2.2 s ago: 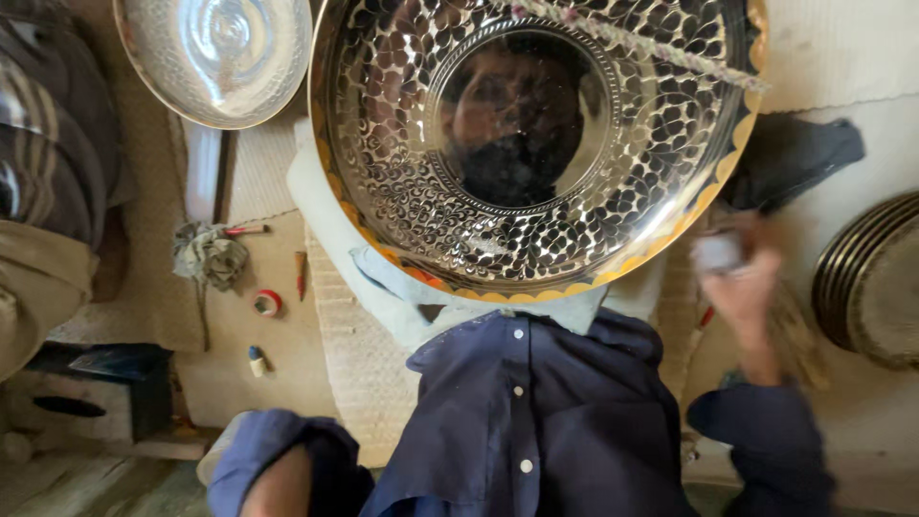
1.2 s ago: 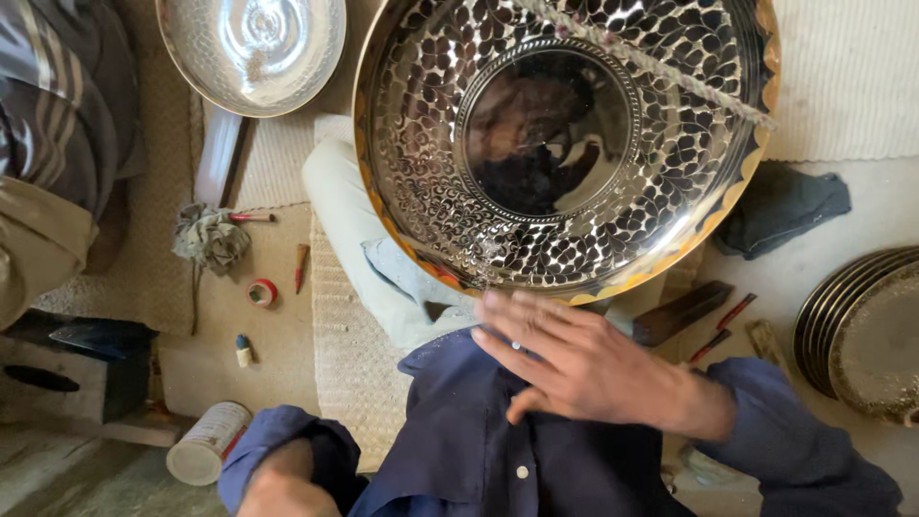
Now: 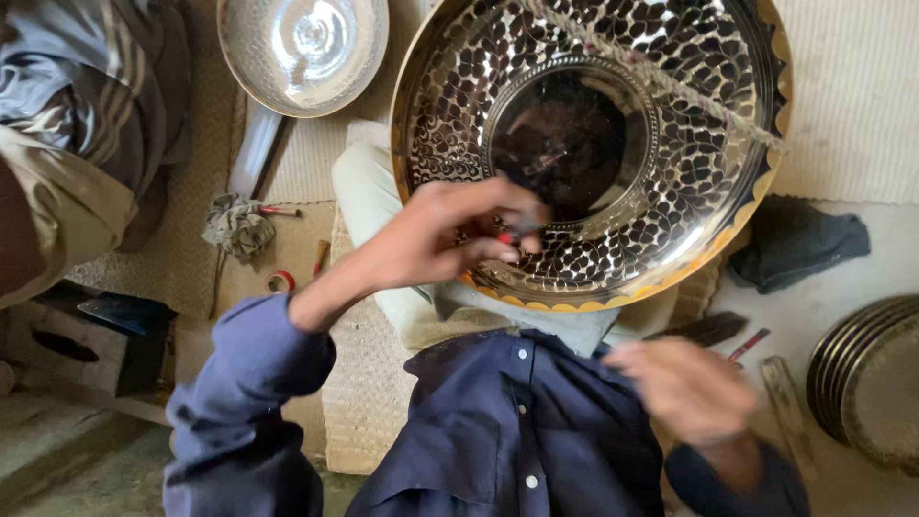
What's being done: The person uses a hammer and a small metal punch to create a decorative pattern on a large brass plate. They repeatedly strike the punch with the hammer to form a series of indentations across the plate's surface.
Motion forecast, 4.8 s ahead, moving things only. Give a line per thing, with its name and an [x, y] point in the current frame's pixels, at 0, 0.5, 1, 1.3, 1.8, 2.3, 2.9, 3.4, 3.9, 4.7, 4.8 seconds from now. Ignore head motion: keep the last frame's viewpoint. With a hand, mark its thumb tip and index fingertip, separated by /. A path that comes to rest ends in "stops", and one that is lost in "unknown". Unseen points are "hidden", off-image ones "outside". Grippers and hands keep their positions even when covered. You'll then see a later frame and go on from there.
dark wooden mallet: [699, 332] [689, 346] [756, 350] [792, 428] [658, 327] [652, 310] [651, 302] [710, 315] [651, 308] [740, 305] [759, 311]
metal punch with red band: [514, 233] [578, 248] [566, 270] [563, 272] [567, 264] [567, 264] [568, 262] [569, 267] [568, 269] [563, 227] [564, 231]
left hand: [509, 252]/[541, 220] [536, 259]/[612, 234] [528, 268]/[596, 259] [528, 276]/[597, 265] [527, 269]/[599, 262] [527, 259]/[599, 257] [524, 261]/[597, 258] [531, 265]/[606, 257] [535, 269]/[601, 259] [549, 258]/[589, 205] [546, 257]/[592, 212]
right hand: [626, 372]/[622, 352] [700, 357]/[699, 324] [660, 397]/[732, 353] [675, 386]/[800, 393] [636, 364]/[683, 335] [662, 355]/[703, 324] [660, 349]/[713, 311] [656, 351]/[708, 311] [658, 348]/[695, 317] [652, 326]/[699, 323] [659, 333]/[719, 321]

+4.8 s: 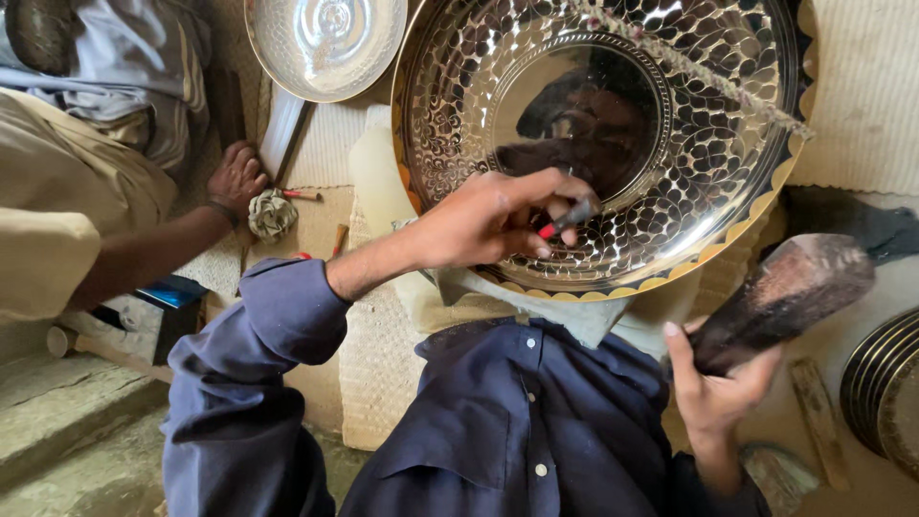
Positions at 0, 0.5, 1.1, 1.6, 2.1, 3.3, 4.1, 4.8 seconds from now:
dark wooden mallet: [775, 304] [811, 335] [779, 276] [840, 319] [787, 217] [716, 236] [694, 245] [810, 295]
metal punch with red band: [564, 220] [571, 235] [572, 221] [571, 217] [573, 218] [579, 226] [580, 232] [561, 196]
left hand: [547, 247]/[592, 199] [536, 245]/[601, 217] [556, 243]/[598, 197] [557, 241]/[593, 197] [547, 239]/[594, 200] [549, 241]/[598, 205] [549, 248]/[594, 215] [555, 229]/[568, 170]
right hand: [673, 329]/[739, 317] [703, 343]/[812, 324] [707, 332]/[806, 295] [741, 330]/outside [713, 312]/[775, 226] [725, 311]/[766, 223] [727, 321]/[746, 233] [693, 298]/[790, 283]

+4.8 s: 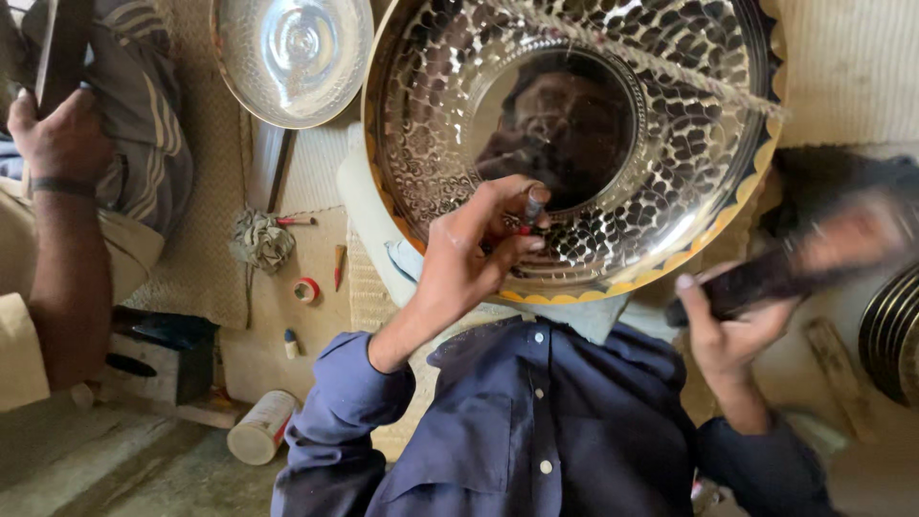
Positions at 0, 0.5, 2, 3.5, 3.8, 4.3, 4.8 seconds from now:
dark wooden mallet: [797, 263] [857, 270] [652, 186] [682, 176] [738, 220] [792, 229] [826, 257]
metal punch with red band: [531, 211] [537, 213] [537, 211] [543, 211] [500, 188] [530, 212] [533, 210]
left hand: [532, 241]/[533, 187] [528, 240]/[543, 185] [529, 228]/[546, 185] [536, 231]/[556, 188] [514, 210]/[508, 168] [525, 232]/[542, 183] [524, 230]/[546, 184]
right hand: [685, 279]/[776, 253] [750, 267]/[788, 257] [723, 248]/[702, 170] [731, 255]/[718, 171] [726, 271]/[794, 224] [695, 287]/[759, 263] [730, 272]/[748, 257]

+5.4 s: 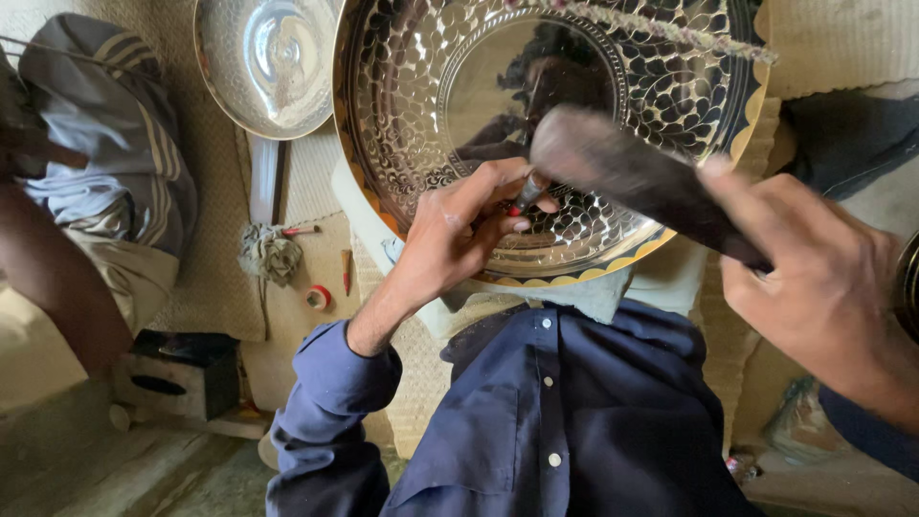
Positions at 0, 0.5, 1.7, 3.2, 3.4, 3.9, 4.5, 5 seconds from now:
dark wooden mallet: [649, 182] [694, 148] [680, 164] [649, 149] [637, 165] [709, 116] [711, 122] [652, 166]
right hand: [730, 242]/[702, 153] [724, 244]/[721, 146] [751, 238]/[720, 147] [751, 235]/[727, 162] [733, 218]/[689, 134] [725, 222]/[724, 126] [728, 229]/[724, 131] [735, 227]/[705, 134]

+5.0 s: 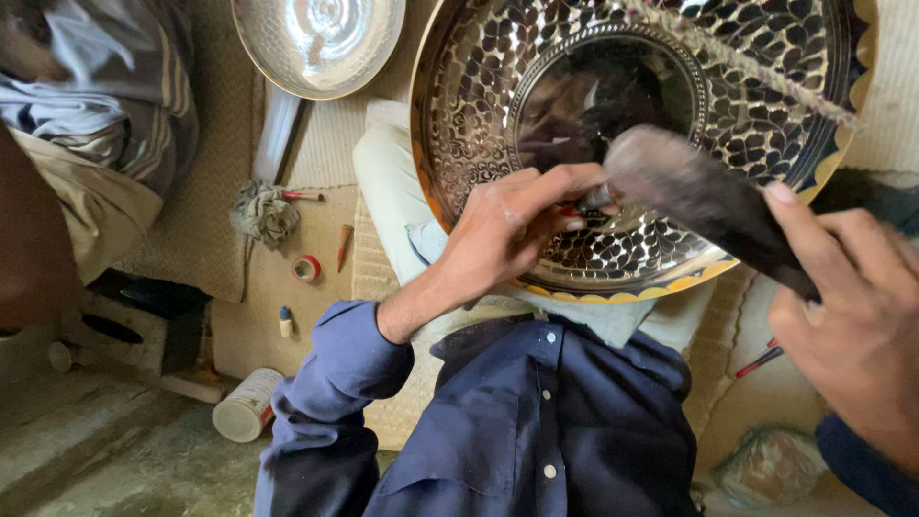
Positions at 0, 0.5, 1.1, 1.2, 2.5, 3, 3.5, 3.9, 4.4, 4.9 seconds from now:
dark wooden mallet: [711, 204] [849, 325] [825, 365] [831, 410] [814, 292] [723, 282] [796, 280] [800, 288] [732, 295] [832, 342]
metal punch with red band: [590, 201] [568, 185] [612, 279] [615, 282] [620, 273] [621, 272] [621, 274] [622, 277] [620, 276] [620, 222]
left hand: [570, 215]/[602, 167] [565, 211]/[592, 162] [582, 295]/[652, 272] [584, 296]/[656, 279] [576, 280]/[648, 270] [571, 275]/[645, 268] [577, 278]/[650, 271] [579, 278]/[651, 275] [577, 279]/[645, 273] [592, 242]/[647, 215]
right hand: [776, 278]/[779, 185] [744, 303]/[824, 293] [712, 353]/[814, 349] [734, 373]/[854, 380] [711, 333]/[777, 292] [720, 326]/[784, 294] [727, 327]/[785, 290] [732, 328]/[796, 287] [723, 320]/[777, 301] [721, 314]/[830, 313]

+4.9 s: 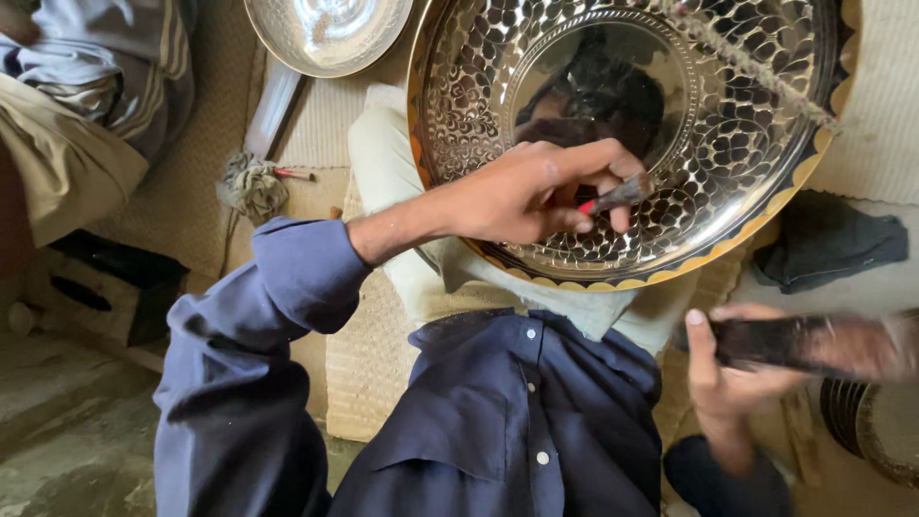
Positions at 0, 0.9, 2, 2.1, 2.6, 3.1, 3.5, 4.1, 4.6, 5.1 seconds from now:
dark wooden mallet: [804, 345] [815, 314] [737, 241] [741, 235] [739, 245] [843, 301] [783, 228] [753, 219] [743, 208] [789, 200]
metal punch with red band: [612, 198] [610, 228] [613, 232] [611, 234] [612, 234] [611, 218] [614, 205] [615, 211] stops
left hand: [582, 220]/[640, 189] [559, 236]/[637, 217] [560, 232]/[639, 212] [564, 233]/[639, 212] [556, 234]/[641, 214] [572, 223]/[637, 202] [583, 223]/[634, 193] [589, 228]/[638, 188] stops
right hand: [699, 314]/[804, 316] [708, 318]/[755, 307] [715, 298]/[812, 230] [723, 295]/[794, 232] [721, 294]/[808, 226] [743, 309]/[874, 268] [730, 294]/[838, 238] [734, 273]/[829, 194] [742, 274]/[802, 194] [734, 277]/[809, 191]

